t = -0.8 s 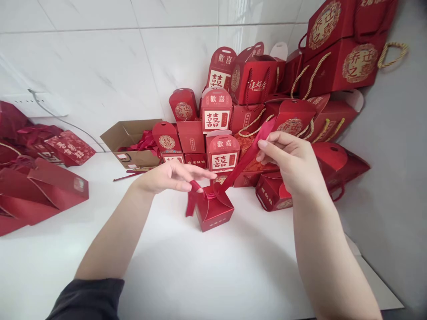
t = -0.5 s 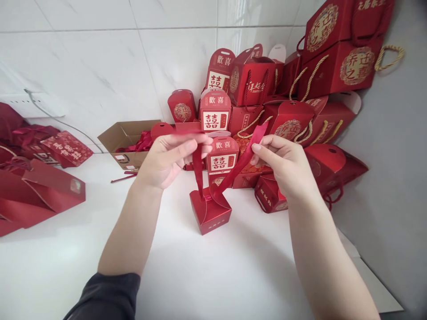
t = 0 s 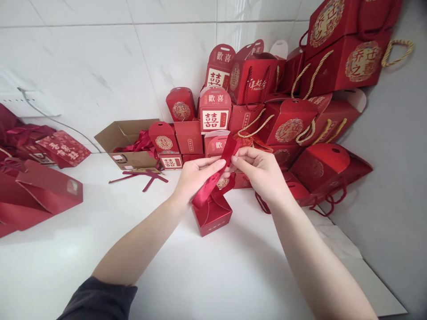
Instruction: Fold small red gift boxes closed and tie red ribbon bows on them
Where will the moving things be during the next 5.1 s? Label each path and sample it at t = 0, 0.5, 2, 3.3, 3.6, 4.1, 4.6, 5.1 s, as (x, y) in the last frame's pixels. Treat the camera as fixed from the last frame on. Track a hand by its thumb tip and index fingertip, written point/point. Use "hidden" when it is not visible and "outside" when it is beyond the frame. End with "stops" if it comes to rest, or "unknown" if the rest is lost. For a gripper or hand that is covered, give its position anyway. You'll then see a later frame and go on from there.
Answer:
small red gift box: (212, 214) (212, 214) (220, 217) (223, 219) (224, 221) (225, 222) (226, 219) (226, 218)
red satin ribbon: (217, 172) (216, 175) (236, 167) (239, 168) (240, 168) (231, 163) (236, 163) (241, 167)
left hand: (226, 161)/(226, 158) (227, 161)/(225, 165) (216, 211)/(222, 211) (225, 216)/(226, 206) (225, 224)/(228, 212) (227, 211)/(232, 212) (226, 209)/(229, 207) (220, 203)/(222, 204)
right hand: (230, 158)/(231, 161) (229, 158)/(228, 165) (253, 144)/(253, 153) (250, 147)/(250, 155) (247, 143)/(247, 147) (240, 134)/(242, 142) (245, 140)/(249, 149) (244, 144)/(252, 156)

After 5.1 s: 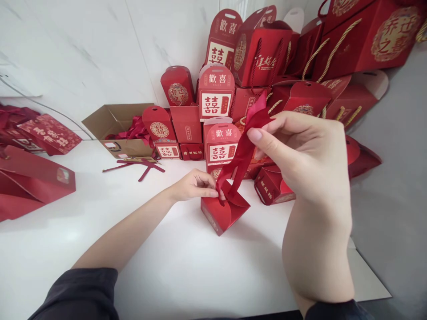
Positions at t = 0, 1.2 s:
red satin ribbon: (242, 157) (263, 162)
left hand: (218, 196)/(220, 196) (221, 219)/(236, 186)
right hand: (250, 131)/(258, 145) (272, 142)/(279, 150)

